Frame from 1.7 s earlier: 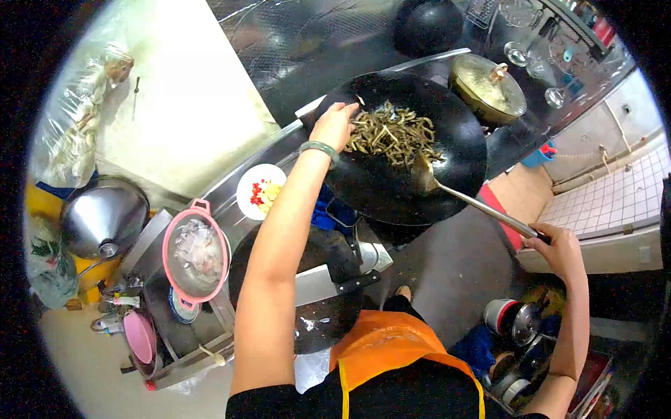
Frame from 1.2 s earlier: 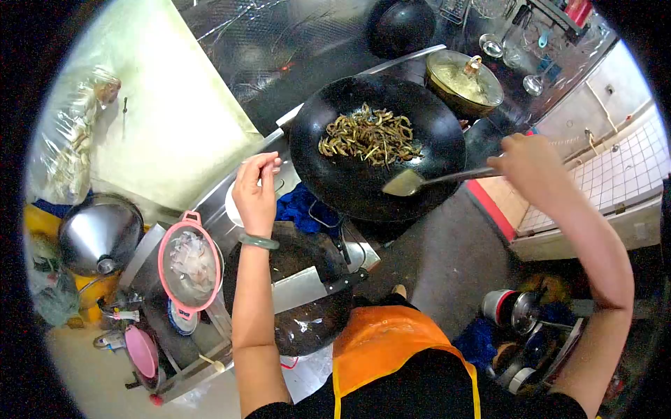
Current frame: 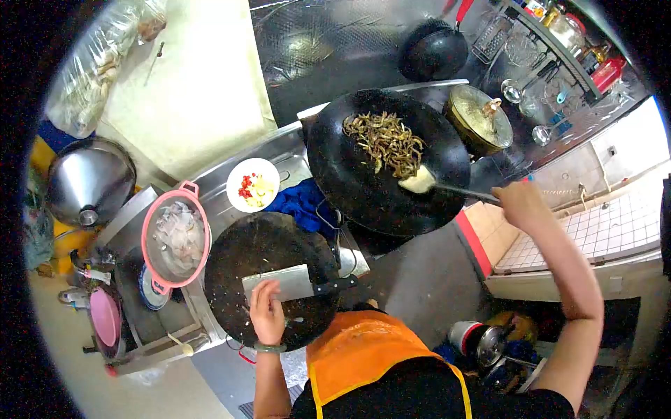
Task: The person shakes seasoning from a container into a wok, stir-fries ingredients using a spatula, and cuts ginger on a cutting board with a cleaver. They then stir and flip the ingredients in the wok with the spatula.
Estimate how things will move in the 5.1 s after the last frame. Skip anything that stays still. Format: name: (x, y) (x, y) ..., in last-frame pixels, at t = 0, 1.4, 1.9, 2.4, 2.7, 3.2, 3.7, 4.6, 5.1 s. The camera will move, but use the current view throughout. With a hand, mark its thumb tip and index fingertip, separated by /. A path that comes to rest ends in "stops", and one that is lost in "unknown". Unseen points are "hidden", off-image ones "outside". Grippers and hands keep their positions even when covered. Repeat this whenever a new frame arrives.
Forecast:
long metal spatula: (456, 190) (406, 171) (449, 146) (417, 165) (454, 150) (434, 144) (407, 173) (431, 179) (447, 140)
pile of small brown fish: (386, 142) (352, 144) (365, 155) (354, 145) (358, 151) (358, 157) (349, 148) (374, 158) (370, 143)
left hand: (271, 299)/(276, 283) (285, 303)/(293, 289) (292, 297)/(302, 284) (289, 315)/(296, 303) (294, 313)/(302, 301) (304, 313)/(312, 301) (308, 310)/(317, 298) (307, 316)/(315, 305) (312, 312)/(320, 302)
right hand: (508, 203)/(496, 194) (450, 200)/(453, 191) (507, 186)/(505, 164) (459, 187)/(470, 187) (505, 171)/(512, 164) (488, 165)/(493, 159) (447, 193)/(453, 204) (479, 189)/(494, 197) (499, 172)/(505, 165)

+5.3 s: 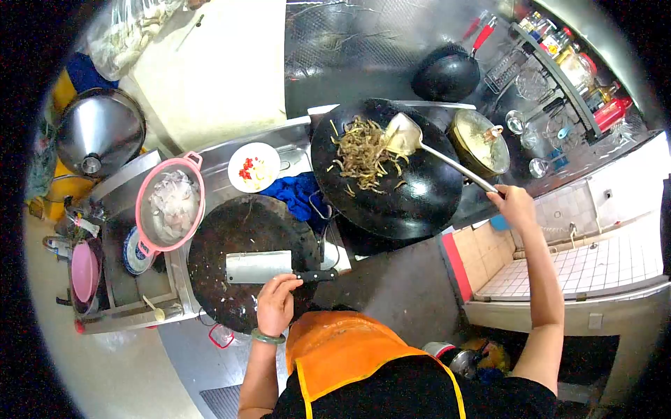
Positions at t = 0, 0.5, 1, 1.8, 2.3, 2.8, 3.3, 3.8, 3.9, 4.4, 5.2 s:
long metal spatula: (446, 159) (416, 165) (421, 130) (418, 166) (436, 147) (412, 198) (421, 172) (434, 186) (428, 185) (430, 184) (429, 223)
pile of small brown fish: (363, 152) (361, 151) (358, 159) (362, 140) (368, 161) (369, 162) (384, 175) (386, 176) stops
left hand: (287, 294)/(298, 283) (285, 301)/(296, 290) (291, 299)/(301, 289) (292, 296)/(305, 286) (296, 297)/(308, 289) (300, 299)/(313, 291) (313, 297)/(325, 291) (316, 295)/(329, 289) (320, 293)/(333, 287) (322, 296)/(335, 290) (325, 301)/(338, 295)
right hand: (491, 196)/(497, 191) (456, 185)/(462, 186) (462, 151)/(467, 146) (454, 204)/(462, 202) (473, 197)/(478, 186) (459, 250)/(456, 227) (447, 225)/(450, 201) (464, 238)/(464, 216) (462, 237)/(460, 216) (453, 237)/(454, 212) (467, 277)/(465, 253)

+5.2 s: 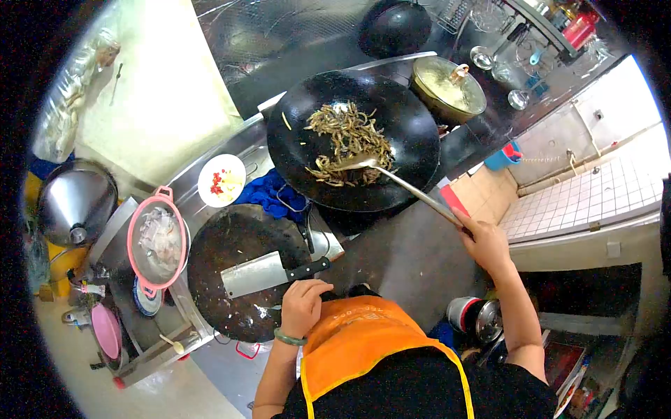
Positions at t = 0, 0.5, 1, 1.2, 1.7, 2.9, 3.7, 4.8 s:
long metal spatula: (407, 186) (371, 172) (413, 178) (381, 160) (401, 154) (406, 175) (413, 175) (414, 190)
pile of small brown fish: (349, 145) (350, 144) (349, 145) (351, 145) (351, 146) (348, 146) (368, 148) (402, 148)
left hand: (317, 295)/(327, 286) (326, 293)/(338, 286) (328, 295)/(340, 288) (335, 296)/(346, 290) (326, 298)/(338, 290) (324, 298)/(337, 291) (352, 306)/(364, 304) (464, 283)/(467, 280)
right hand: (463, 234)/(455, 210) (430, 221)/(426, 193) (457, 225)/(454, 199) (427, 203)/(424, 178) (440, 208)/(441, 184) (453, 217)/(449, 195) (446, 223)/(461, 195) (493, 265)/(492, 257)

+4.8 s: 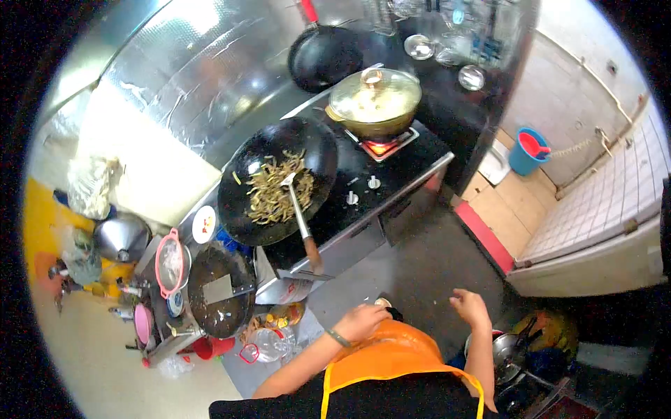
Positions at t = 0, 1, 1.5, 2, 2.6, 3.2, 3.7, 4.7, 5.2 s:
long metal spatula: (302, 223) (306, 198) (303, 189) (303, 185) (299, 192) (288, 199) (296, 190) (305, 159) (286, 165)
pile of small brown fish: (279, 189) (262, 189) (268, 195) (268, 197) (266, 196) (265, 195) (269, 198) (263, 199) (251, 193)
left hand: (378, 321)/(386, 318) (362, 324)/(361, 318) (346, 334)/(346, 331) (343, 337)/(344, 333) (339, 337)/(341, 335) (341, 336)/(343, 333) (343, 334)/(345, 331) (354, 336)/(356, 335) (351, 339)/(354, 338)
right hand: (453, 301)/(457, 289) (339, 235)/(335, 235) (337, 189)/(339, 178) (344, 181)/(341, 174) (338, 188)/(337, 183) (326, 193)/(324, 187) (330, 187)/(331, 182) (324, 127)/(327, 115) (292, 133)/(294, 132)

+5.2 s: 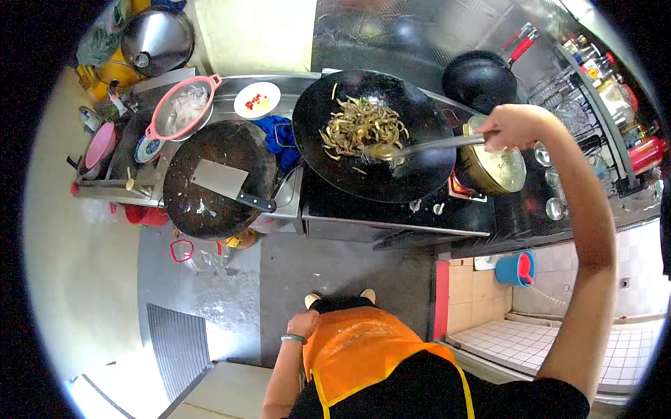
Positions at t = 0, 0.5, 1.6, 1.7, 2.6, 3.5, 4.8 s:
long metal spatula: (430, 146) (435, 139) (422, 108) (441, 133) (437, 110) (405, 102) (415, 177)
pile of small brown fish: (362, 127) (369, 119) (344, 121) (340, 129) (361, 122) (359, 130) (358, 137)
right hand: (495, 153)/(486, 147) (504, 150)/(503, 147) (484, 126)/(468, 106) (504, 143)/(486, 126) (490, 157)/(493, 150) (457, 118)/(464, 114) (469, 223)/(463, 190)

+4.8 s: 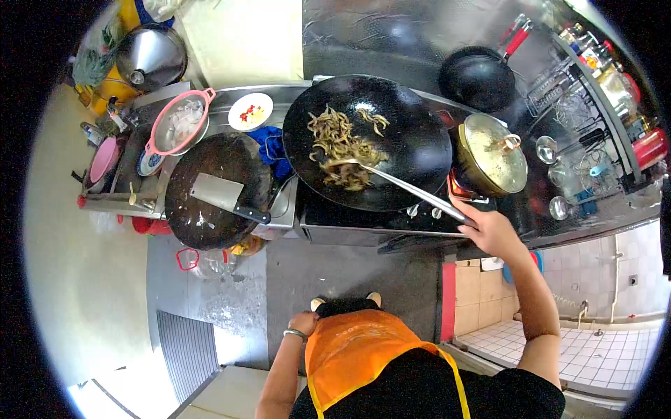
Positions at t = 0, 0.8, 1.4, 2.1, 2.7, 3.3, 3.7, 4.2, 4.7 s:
long metal spatula: (404, 185) (427, 173) (426, 168) (395, 151) (418, 156) (411, 161) (392, 157) (424, 181) (425, 142)
pile of small brown fish: (344, 147) (357, 148) (354, 142) (362, 141) (366, 141) (372, 143) (380, 145) (376, 145) (374, 146)
left hand: (316, 319)/(317, 318) (316, 324)/(317, 323) (314, 323)/(315, 322) (308, 326)/(311, 324) (301, 329)/(301, 328) (295, 332)/(298, 331) (295, 329)/(298, 329) (294, 329)/(296, 329) (302, 326)/(303, 324)
right hand: (462, 230)/(455, 197) (477, 216)/(467, 191) (474, 219)/(465, 194) (438, 195)/(428, 170) (467, 209)/(453, 186) (457, 209)/(449, 187) (444, 199)/(429, 175) (471, 227)/(462, 204) (460, 196)/(456, 171)

